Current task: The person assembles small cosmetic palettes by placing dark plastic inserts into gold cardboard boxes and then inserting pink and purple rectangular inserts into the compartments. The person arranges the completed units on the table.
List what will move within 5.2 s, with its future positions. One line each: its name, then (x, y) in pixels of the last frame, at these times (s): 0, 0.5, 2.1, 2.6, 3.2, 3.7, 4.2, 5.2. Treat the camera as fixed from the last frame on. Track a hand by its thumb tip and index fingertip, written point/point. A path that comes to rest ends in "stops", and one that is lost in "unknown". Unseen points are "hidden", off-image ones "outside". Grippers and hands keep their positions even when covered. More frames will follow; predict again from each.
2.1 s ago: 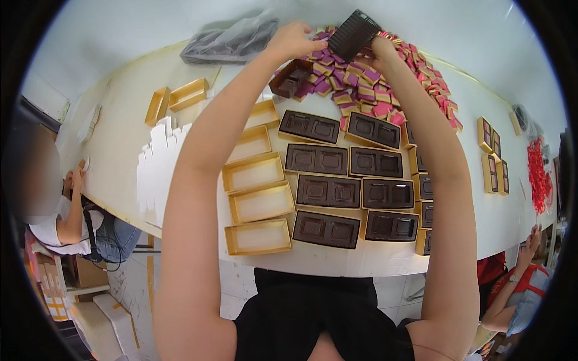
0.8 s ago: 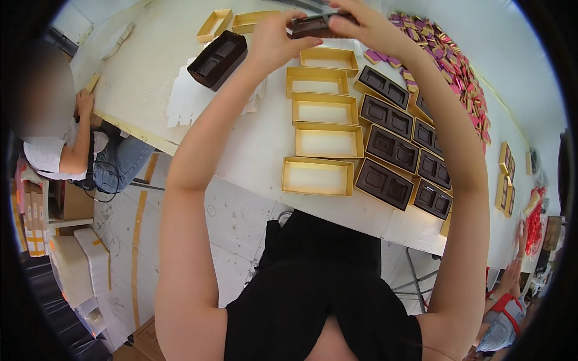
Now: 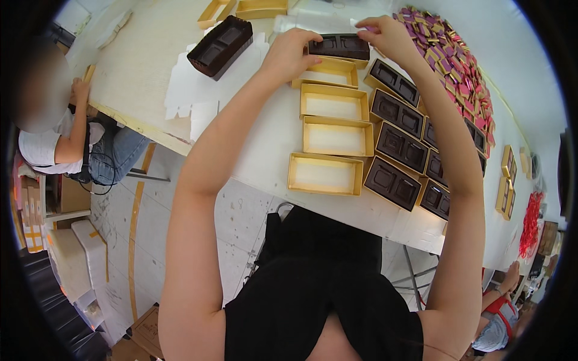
stack of dark plastic inserts: (220, 47) (220, 47) (276, 54) (283, 54) (280, 48) (244, 45) (278, 81) (286, 79)
dark plastic insert: hidden hidden hidden hidden hidden (344, 52) (327, 95) (326, 84)
left hand: (316, 62)/(318, 42) (319, 64)/(314, 53) (274, 29)/(277, 34) (287, 31)/(288, 37) (290, 26)/(287, 28) (251, 23)/(255, 26) (273, 51)/(279, 58) (281, 50)/(286, 54)
right hand: (363, 36)/(357, 25) (359, 55)/(358, 48) (334, 75)/(315, 58) (348, 74)/(328, 59) (351, 80)/(329, 58) (353, 70)/(339, 32) (337, 106)/(320, 82) (346, 97)/(340, 86)

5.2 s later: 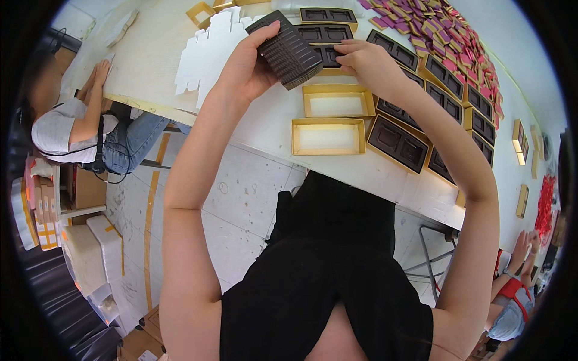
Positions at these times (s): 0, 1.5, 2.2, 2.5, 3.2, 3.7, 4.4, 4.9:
stack of dark plastic inserts: (284, 50) (248, 93) (269, 152) (257, 133) hidden hidden hidden hidden
dark plastic insert: hidden (345, 105) (325, 134) (331, 131) (347, 128) (328, 139) (327, 132) (328, 132)
left hand: (276, 23)/(283, 28) (231, 62)/(259, 72) (238, 123)/(272, 118) (229, 102)/(250, 87) outside (317, 155)/(316, 120) (311, 153)/(300, 141) (314, 151)/(323, 118)
right hand: (346, 67)/(339, 57) (364, 112)/(355, 80) (335, 152)/(327, 117) (337, 149)/(331, 117) (337, 149)/(330, 117) (345, 149)/(336, 121) (346, 152)/(352, 119) (350, 156)/(351, 120)

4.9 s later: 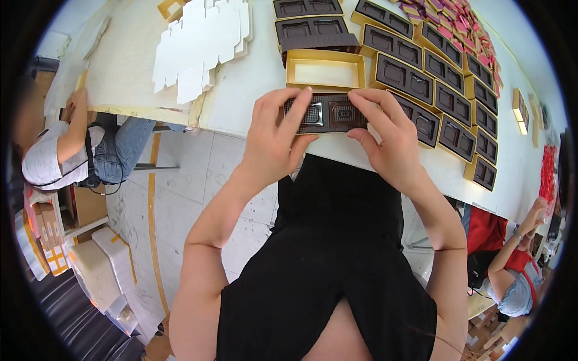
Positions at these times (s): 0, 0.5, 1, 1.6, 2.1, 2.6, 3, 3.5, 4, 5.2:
dark plastic insert: (320, 42) (320, 42) (320, 47) (350, 52) (324, 74) (322, 68) (319, 68) (312, 63) hidden hidden
left hand: (311, 133)/(318, 96) (309, 135)/(315, 105) (307, 126)/(303, 92) (305, 72)/(289, 21) (315, 108)/(297, 75) (308, 103)/(299, 77) (307, 103)/(299, 78) (291, 85)/(298, 65) (378, 82)/(390, 27) (468, 71)/(477, 53)
right hand: (351, 135)/(349, 97) (347, 141)/(343, 106) (347, 32)/(338, 19) (363, 71)/(364, 41) (347, 80)/(330, 51) (352, 70)/(349, 62) (348, 74)/(341, 66) (311, 115)/(329, 67) (479, 171)/(494, 154) (496, 83)/(495, 75)

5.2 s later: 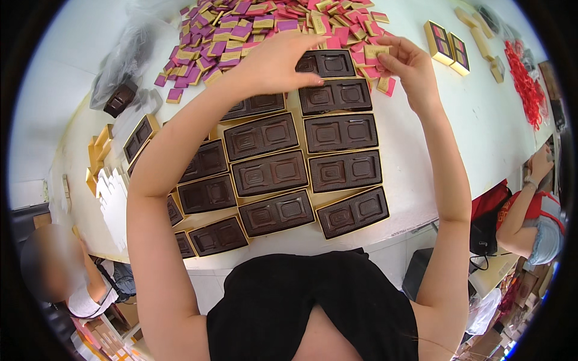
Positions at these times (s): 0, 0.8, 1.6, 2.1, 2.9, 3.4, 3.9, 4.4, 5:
gold box with dark insert: (325, 65) (330, 67) (320, 69) (323, 66) (454, 87) stops
pink and gold rectangular piece: (375, 55) (341, 65) (339, 66) (337, 67) (429, 86) (464, 99) stops
purple and gold rectangular piece: hidden hidden (316, 63) (313, 69) (404, 72) (453, 82) stops
pink and gold rectangular piece: hidden hidden hidden hidden hidden hidden (255, 49) (277, 45) (361, 106)
left hand: (320, 80)/(324, 41) (322, 86)/(331, 64) (306, 74)/(304, 33) (298, 82)/(308, 54) (337, 58)/(346, 50) (323, 103)/(329, 71) (262, 60)/(261, 46) (282, 45)/(277, 39) (355, 104)/(367, 93)
right hand: (375, 54)/(371, 44) (363, 71)/(342, 66) (321, 53)/(319, 46) (319, 55)/(318, 39) (454, 67)/(458, 62) (364, 93)/(366, 86) (368, 104)/(362, 90) (371, 98)/(362, 86) (368, 112)/(363, 102)

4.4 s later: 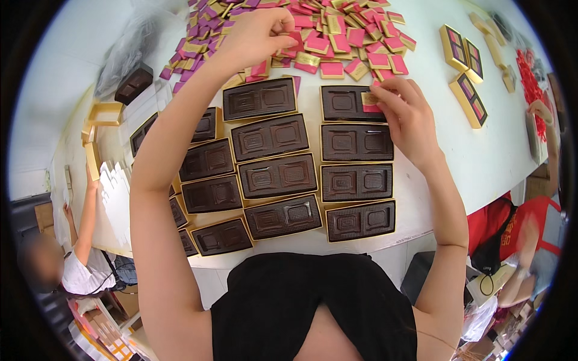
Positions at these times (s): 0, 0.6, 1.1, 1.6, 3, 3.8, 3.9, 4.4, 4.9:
pink and gold rectangular piece: (291, 42) (376, 110) (375, 135) (373, 142) (378, 143) stops
purple and gold rectangular piece: hidden hidden hidden hidden (287, 60) (336, 100) (335, 100) (335, 105) (343, 101)
purple and gold rectangular piece: hidden hidden hidden hidden hidden hidden hidden (239, 58) (350, 137)
left hand: (295, 41)/(291, 35) (371, 108)/(383, 98) (309, 63)/(309, 55) (294, 83)/(279, 63) (285, 77)/(291, 61) (277, 35)/(277, 23) (247, 37)/(251, 26) (237, 65)/(245, 42) (349, 159)/(350, 135)
right hand: (385, 102)/(378, 89) (383, 117)/(378, 106) (390, 151)/(387, 136) (388, 166)/(386, 147) (385, 136)/(387, 125) (346, 132)/(339, 100) (346, 134)/(339, 101) (348, 141)/(339, 104) (378, 129)/(371, 92)

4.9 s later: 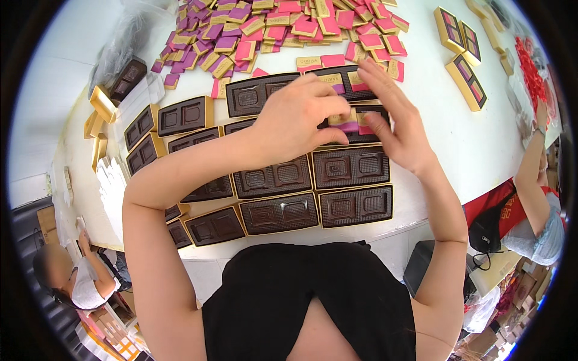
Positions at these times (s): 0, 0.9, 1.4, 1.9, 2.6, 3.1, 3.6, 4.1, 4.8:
gold box with dark insert: (341, 84) (350, 85) (346, 87) (344, 85) (450, 93) stops
gold box with dark insert: (350, 125) (356, 124) (357, 126) (353, 126) (444, 130) (435, 122) stops
gold box with dark insert: (262, 95) (262, 95) (262, 95) (262, 95) (262, 95) (262, 95) (262, 95) (251, 97) (291, 75)
pink and gold rectangular piece: (359, 80) (359, 80) (359, 80) (361, 85) (463, 98) hidden hidden hidden (457, 93)
pink and gold rectangular piece: (368, 123) (368, 123) (368, 123) (368, 127) (458, 133) stops
purple and gold rectangular piece: (332, 83) (334, 85) (333, 86) (446, 91) stops
purple and gold rectangular piece: (343, 121) (341, 125) (340, 125) (339, 124) (439, 130) (439, 130) (439, 130) (439, 130) hidden
pink and gold rectangular piece: hidden hidden hidden (396, 70) (396, 70) (396, 70) (393, 69) (393, 56) (354, 64)
left hand: (342, 143)/(341, 117) (326, 134)/(354, 104) (323, 136)/(349, 125) (316, 172)/(339, 135) (294, 61)/(328, 41) (309, 36)/(330, 23) (236, 90)/(261, 80) (250, 91)/(274, 52) (290, 100)/(292, 53)
right hand: (371, 111)/(361, 72) (390, 96)/(393, 73) (376, 89)/(375, 71) (365, 108)/(356, 85) (460, 106)/(452, 83) (329, 25)/outside (384, 61)/(385, 27) (399, 70)/(392, 45) (363, 68)/(359, 60)

